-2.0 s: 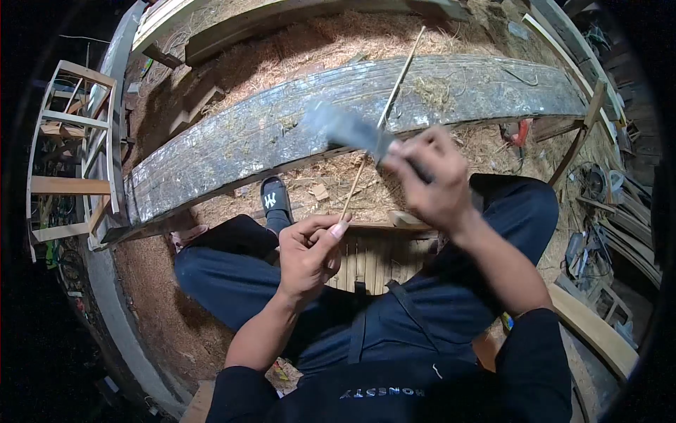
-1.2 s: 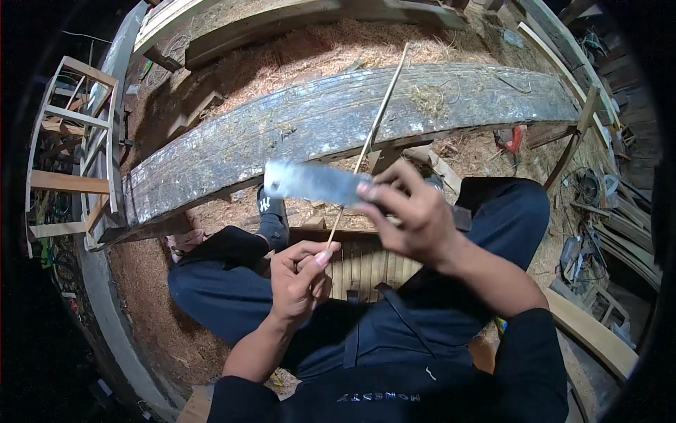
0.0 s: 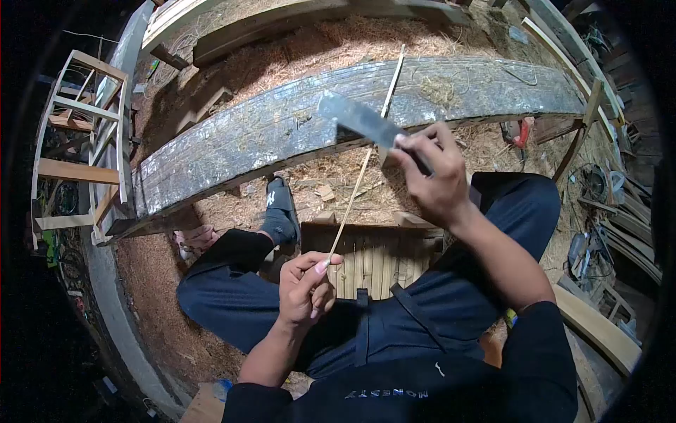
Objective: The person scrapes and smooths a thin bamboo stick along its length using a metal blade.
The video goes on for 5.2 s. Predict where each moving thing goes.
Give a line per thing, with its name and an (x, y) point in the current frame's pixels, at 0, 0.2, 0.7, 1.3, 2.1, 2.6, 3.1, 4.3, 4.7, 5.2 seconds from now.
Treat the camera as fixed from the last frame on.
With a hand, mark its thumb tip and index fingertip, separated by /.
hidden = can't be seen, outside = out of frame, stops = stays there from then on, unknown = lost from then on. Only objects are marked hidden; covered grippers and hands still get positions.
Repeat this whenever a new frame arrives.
thin bamboo stick: (369, 153) (370, 149) (376, 121) (378, 141) (375, 155) (379, 165) (379, 173) (387, 112) (389, 119) (388, 131)
metal cleaver blade: (389, 135) (361, 187) (380, 151) (369, 182) (373, 160) (382, 165) (422, 106) hidden (361, 206) (384, 144)
left hand: (320, 261)/(340, 259) (324, 260)/(342, 257) (348, 212)/(362, 215) (345, 224)/(363, 215) (335, 245)/(354, 229) (334, 263)/(356, 245) (330, 263)/(352, 249) (353, 184)/(365, 175) (350, 199)/(353, 180) (347, 208)/(356, 205)
right hand: (391, 169)/(393, 153) (372, 202)/(374, 188) (386, 171)/(393, 158) (377, 202)/(380, 187) (388, 178)/(392, 165) (392, 183)/(398, 168) (428, 123)/(435, 115) (418, 163)/(408, 122) (383, 235)/(362, 201) (402, 180)/(391, 139)

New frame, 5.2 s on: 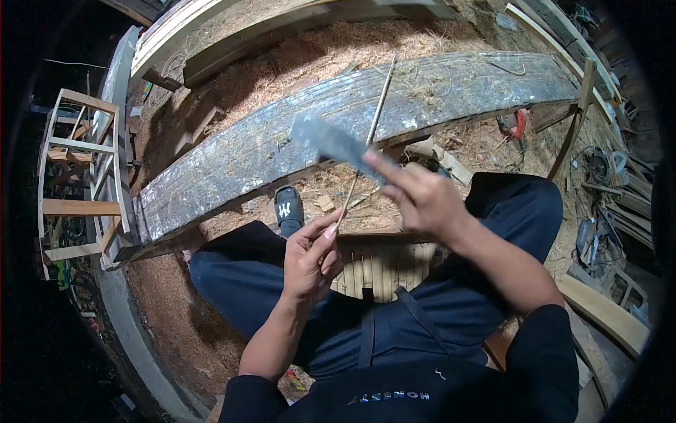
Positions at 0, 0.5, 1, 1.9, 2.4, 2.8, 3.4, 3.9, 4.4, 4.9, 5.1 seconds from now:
thin bamboo stick: (368, 145) (362, 146) (360, 153) (363, 152) (364, 152) (359, 155) (356, 166) (352, 178) (351, 181) (357, 173) (367, 157)
metal cleaver blade: (364, 159) (334, 229) (366, 153) (373, 157) (371, 156) (352, 193) (350, 201) (362, 159) (382, 130) (428, 79) (427, 94)
left hand: (332, 227)/(342, 223) (320, 236)/(326, 219) (330, 241)/(338, 227) (326, 241)/(336, 223) (328, 240)/(337, 222) (327, 244)/(342, 226) (321, 260)/(338, 242) (316, 271)/(333, 255) (313, 272)/(331, 257) (316, 264)/(333, 252) (321, 247)/(340, 232)
right hand: (387, 193)/(369, 154) (368, 247)/(333, 229) (388, 185)/(371, 150) (387, 192)/(375, 152) (386, 193)/(373, 150) (375, 228)/(354, 190) (375, 233)/(353, 198) (385, 191)/(367, 157) (403, 167)/(382, 135) (440, 103)/(432, 75) (435, 116)/(431, 101)

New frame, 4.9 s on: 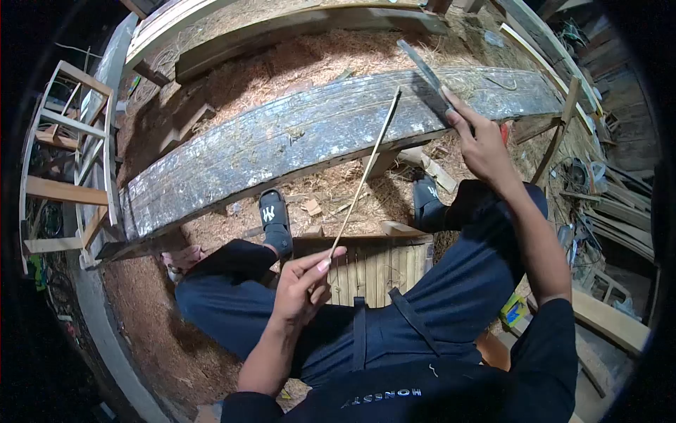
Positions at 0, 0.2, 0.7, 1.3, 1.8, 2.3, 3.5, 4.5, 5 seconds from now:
thin bamboo stick: (368, 171) (379, 156) (408, 130) (406, 135) (393, 121) (394, 120) (393, 122) (391, 121) (395, 135)
metal cleaver blade: (438, 88) (434, 102) (399, 139) (404, 129) (373, 185) (376, 179) (379, 169) (371, 182) (378, 184)
left hand: (326, 261)/(340, 249) (333, 243)/(349, 228) (370, 197)/(381, 195) (352, 210)/(366, 214) (353, 205)/(365, 213) (358, 207)/(366, 224) (361, 206)/(369, 227) (352, 203)/(362, 226) (352, 220)/(358, 242)
right hand: (448, 111)/(442, 85) (442, 122)/(436, 109) (407, 170)/(404, 125) (403, 162)/(403, 121) (392, 211)/(379, 173) (398, 206)/(386, 168) (400, 197)/(387, 162) (391, 205)/(375, 171) (399, 209)/(386, 174)

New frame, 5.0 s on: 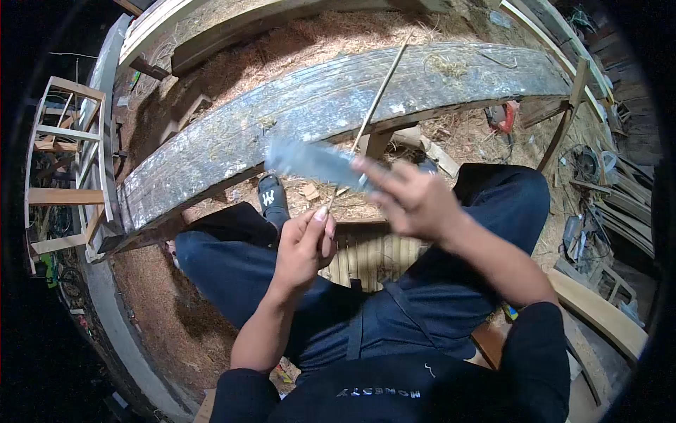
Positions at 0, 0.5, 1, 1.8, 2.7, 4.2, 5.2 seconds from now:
thin bamboo stick: (369, 118) (362, 124) (365, 120) (361, 142) (351, 147) (368, 98) (368, 25)
metal cleaver blade: (351, 171) (370, 131) (365, 147) (350, 171) (366, 118) (485, 46) (466, 11)
left hand: (324, 210)/(330, 232) (321, 212)/(329, 239) (324, 214)/(333, 242) (320, 247)/(331, 272) (314, 254)/(326, 278) (296, 167)/(306, 193) (290, 92)/(308, 98)
right hand: (377, 197)/(358, 161) (386, 159)/(374, 119) (387, 173)/(371, 138) (376, 198)/(357, 158) (379, 146)/(371, 109) (465, 27)/(453, 47) outside

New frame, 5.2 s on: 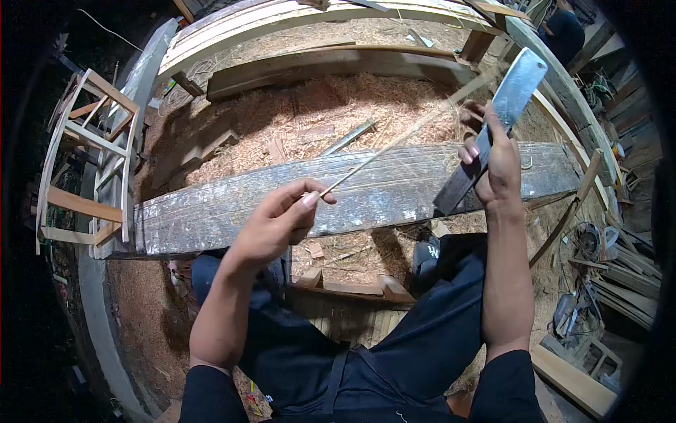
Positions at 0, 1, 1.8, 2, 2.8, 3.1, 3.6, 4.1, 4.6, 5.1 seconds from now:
thin bamboo stick: (399, 139) (427, 152) (437, 178) (441, 164) (452, 182) (456, 182) (443, 189) (379, 167) (381, 157) (392, 159)
metal cleaver blade: (494, 125) (355, 239) (356, 259) (363, 249) (360, 265) (366, 259) (421, 213) (511, 182) (496, 184) (399, 195)
left hand: (317, 197)/(331, 201) (328, 234)/(344, 222) (324, 252)/(350, 238) (333, 247)/(349, 236) (330, 261)/(351, 251) (335, 257)/(348, 256) (333, 255)/(343, 245) (262, 242)/(275, 239) (273, 237)/(285, 246) (308, 233)/(323, 235)
right hand: (491, 104)/(466, 106) (351, 253)/(335, 225) (351, 272)/(333, 227) (360, 261)/(340, 226) (356, 284)/(332, 228) (362, 279)/(341, 227) (418, 231)/(404, 216) (514, 174)/(497, 182) (495, 173)/(483, 142) (380, 216)/(392, 170)

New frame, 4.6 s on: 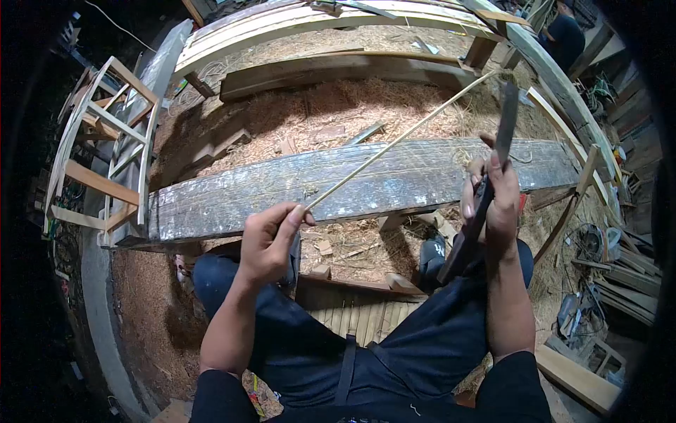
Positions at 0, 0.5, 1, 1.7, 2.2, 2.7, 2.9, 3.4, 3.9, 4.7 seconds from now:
thin bamboo stick: (397, 141) (407, 143) (390, 158) (382, 172) stops
metal cleaver blade: (497, 164) (414, 174) (380, 218) (368, 243) (373, 236) (447, 235) (427, 224) (371, 253) (371, 246) (370, 241)
left hand: (298, 211)/(308, 222) (331, 208)/(344, 211) (359, 229)/(363, 252) (355, 259)/(356, 284) (351, 257)/(362, 268) (351, 251)/(366, 251) (349, 248)/(362, 246) (347, 259)/(356, 252) (351, 257)/(348, 273) (348, 254)/(357, 269)
right hand: (496, 153)/(485, 130) (398, 192)/(407, 153) (377, 234)/(384, 218) (363, 261)/(368, 246) (371, 248)/(374, 233) (460, 188)/(424, 191) (450, 194)/(414, 207) (376, 267)/(375, 252) (372, 261)/(376, 248) (372, 258)/(378, 244)

